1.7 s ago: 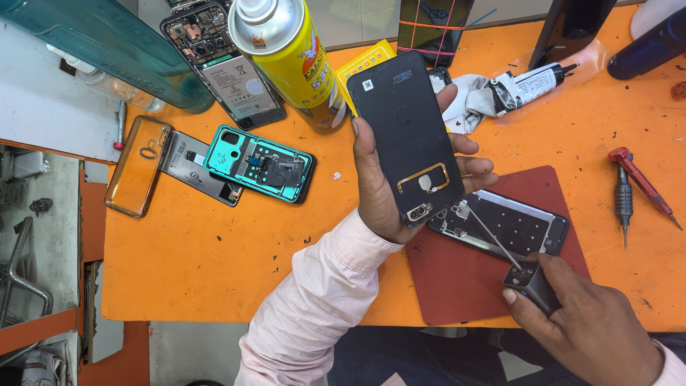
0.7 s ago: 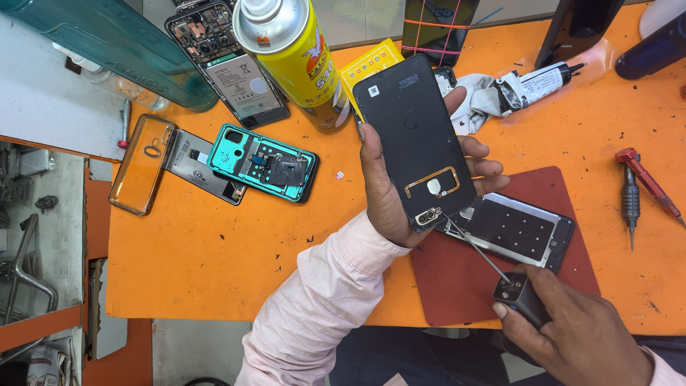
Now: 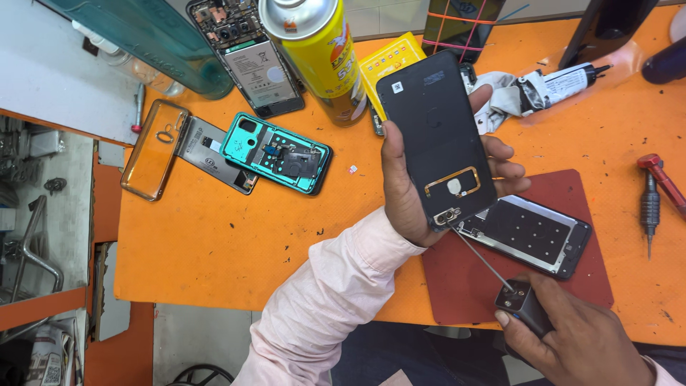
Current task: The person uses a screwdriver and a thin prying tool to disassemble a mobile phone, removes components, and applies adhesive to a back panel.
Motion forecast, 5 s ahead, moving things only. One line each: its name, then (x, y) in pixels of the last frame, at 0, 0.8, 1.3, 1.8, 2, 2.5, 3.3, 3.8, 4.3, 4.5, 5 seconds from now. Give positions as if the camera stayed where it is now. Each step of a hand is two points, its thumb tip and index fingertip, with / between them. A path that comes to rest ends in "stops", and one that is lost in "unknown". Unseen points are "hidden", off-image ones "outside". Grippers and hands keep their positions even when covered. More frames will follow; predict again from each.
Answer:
black phone back panel: (435, 138) (427, 134) (420, 135) (423, 136) (423, 135) (425, 137) (428, 138) (441, 145) (435, 144) (435, 144) (429, 144)
dark rotary tool with thin metal shaft: (522, 303) (526, 303) (519, 301) (517, 305) (520, 304) (517, 307) (517, 310) (514, 304) (508, 310) stops
left hand: (374, 126)/(475, 106) (398, 146)/(462, 103) (370, 142)/(455, 102) (363, 144)/(459, 104) (360, 144)/(458, 104) (355, 147)/(462, 105) (357, 146)/(467, 107) (371, 143)/(483, 115) (364, 141)/(479, 112) (362, 140)/(477, 113) (356, 139)/(468, 108)
right hand: (504, 322)/(533, 277) (510, 322)/(535, 278) (507, 324)/(535, 282) (505, 330)/(531, 283) (506, 326)/(533, 282) (504, 326)/(527, 287) (505, 329)/(524, 290) (501, 323)/(519, 282) (493, 328)/(507, 286) (494, 326)/(509, 286) (493, 330)/(504, 290)

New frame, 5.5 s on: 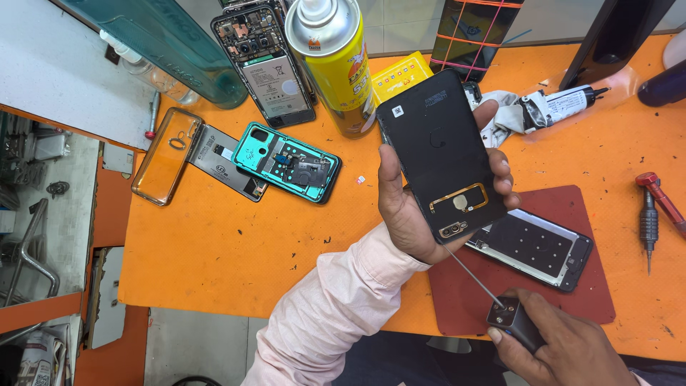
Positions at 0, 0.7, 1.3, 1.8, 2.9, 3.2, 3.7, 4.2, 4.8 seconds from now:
black phone back panel: (442, 155) (462, 168) (461, 171) (457, 169) (449, 165) (449, 164) (450, 165) (445, 163) (461, 175)
dark rotary tool with thin metal shaft: (513, 321) (515, 312) (503, 315) (502, 318) (503, 318) (505, 318) (506, 318) (506, 319) (499, 315)
left hand: (372, 148)/(480, 123) (402, 154)/(500, 144) (385, 150)/(501, 150) (380, 150)/(497, 148) (372, 146)/(489, 140) (373, 145)/(490, 139) (374, 144)/(491, 140) (366, 143)/(485, 128) (387, 155)/(501, 149)
right hand: (497, 337)/(514, 299) (496, 326)/(513, 286) (488, 331)/(502, 291) (488, 333)/(500, 295) (488, 335)/(503, 297) (491, 333)/(506, 296) (490, 333)/(506, 297) (493, 335)/(507, 301) (485, 329)/(498, 295)

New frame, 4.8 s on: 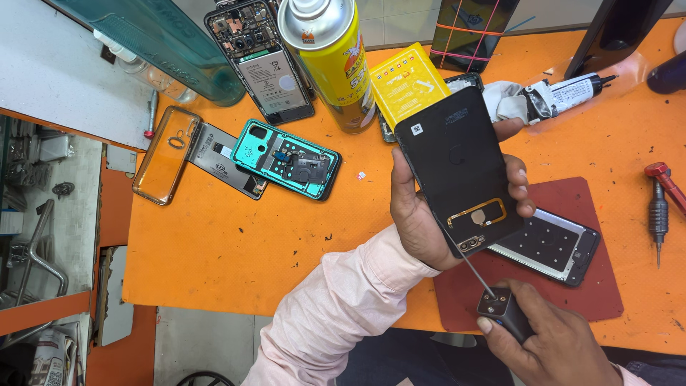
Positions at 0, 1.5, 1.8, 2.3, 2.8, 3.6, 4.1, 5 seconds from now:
black phone back panel: (459, 170) (466, 179) (471, 182) (466, 179) (460, 174) (453, 168) (458, 170) (464, 173)
left hand: (383, 152)/(500, 143) (391, 162)/(515, 156) (395, 165)/(520, 163) (390, 160)/(516, 156) (383, 153)/(509, 150) (373, 152)/(500, 143) (379, 149)/(506, 145) (385, 155)/(516, 153)

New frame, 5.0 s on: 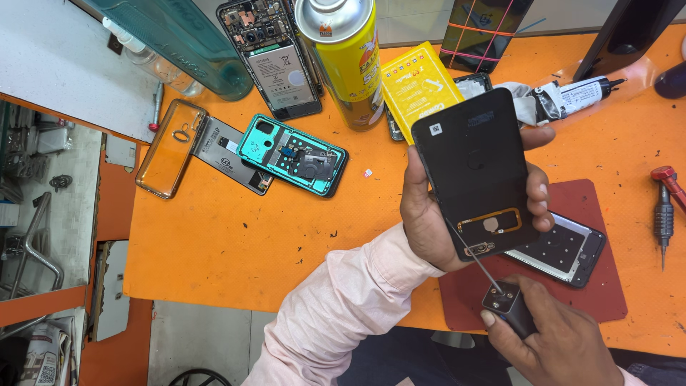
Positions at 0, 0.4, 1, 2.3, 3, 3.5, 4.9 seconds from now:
black phone back panel: (473, 173) (483, 183) (485, 180) (535, 217) (535, 217) (543, 219) (484, 189)
dark rotary tool with thin metal shaft: (508, 307) (506, 303) (511, 302) (516, 352) (590, 343) (639, 298) (547, 272)
left hand: (395, 152)/(527, 153) (410, 158)/(536, 167) (412, 149)/(541, 162) (416, 309)/(409, 301) (320, 207)/(326, 198) (474, 253)/(457, 233) (433, 144)/(515, 151)
right hand: (490, 322)/(513, 284) (485, 318)/(508, 280) (483, 314)/(510, 276) (509, 381)/(514, 330) (556, 384)/(557, 331) (605, 303)/(638, 281) (529, 281)/(555, 254)

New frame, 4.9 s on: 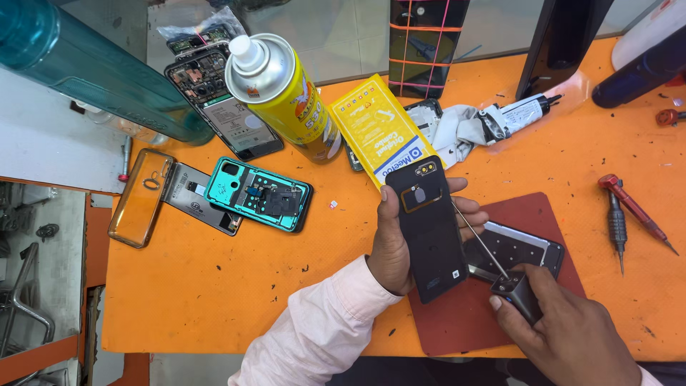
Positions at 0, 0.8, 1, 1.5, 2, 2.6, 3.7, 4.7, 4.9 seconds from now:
black phone back panel: (428, 228) (421, 231) (419, 230) (417, 229) (417, 228) (415, 229) (407, 225) (403, 222) (399, 221)
dark rotary tool with thin metal shaft: (517, 295) (515, 301) (514, 302) (514, 302) (513, 304) (509, 304) (509, 305) (509, 311) (509, 311)
left hand: (375, 189)/(461, 183) (362, 195)/(455, 183) (359, 194)/(451, 181) (358, 194)/(449, 179) (359, 194)/(447, 178) (355, 193)/(446, 178) (348, 189)/(437, 180) (340, 188)/(431, 176) (337, 187)/(427, 175)
right hand: (499, 306)/(524, 275) (497, 312)/(529, 279) (498, 314)/(530, 282) (496, 313)/(529, 283) (495, 315)/(528, 283) (490, 315)/(519, 282) (492, 318)/(522, 284) (493, 322)/(523, 293) (493, 323)/(523, 291)

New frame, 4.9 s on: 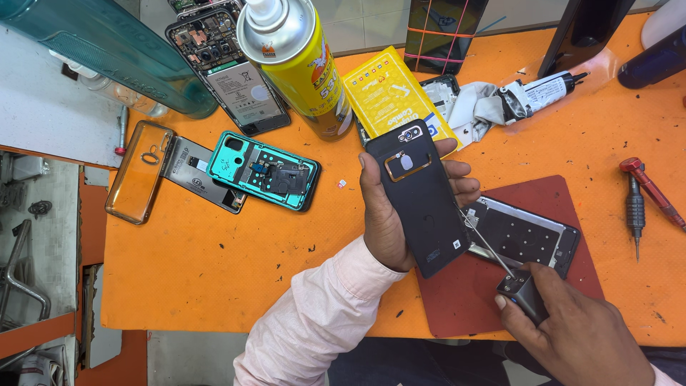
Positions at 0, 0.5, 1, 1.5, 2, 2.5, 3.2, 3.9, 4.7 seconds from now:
black phone back panel: (418, 197) (410, 195) (402, 190) (399, 188) (395, 187) (395, 187) (389, 184) (387, 183) (393, 186)
left hand: (352, 160)/(446, 150) (343, 160)/(438, 145) (334, 156)/(430, 139) (329, 155)/(426, 137) (323, 154)/(423, 134) (323, 154)/(422, 134) (318, 154)/(414, 130) (316, 153)/(409, 128) (322, 152)/(418, 133)
right hand: (505, 305)/(536, 273) (504, 311)/(534, 273) (503, 315)/(532, 279) stops

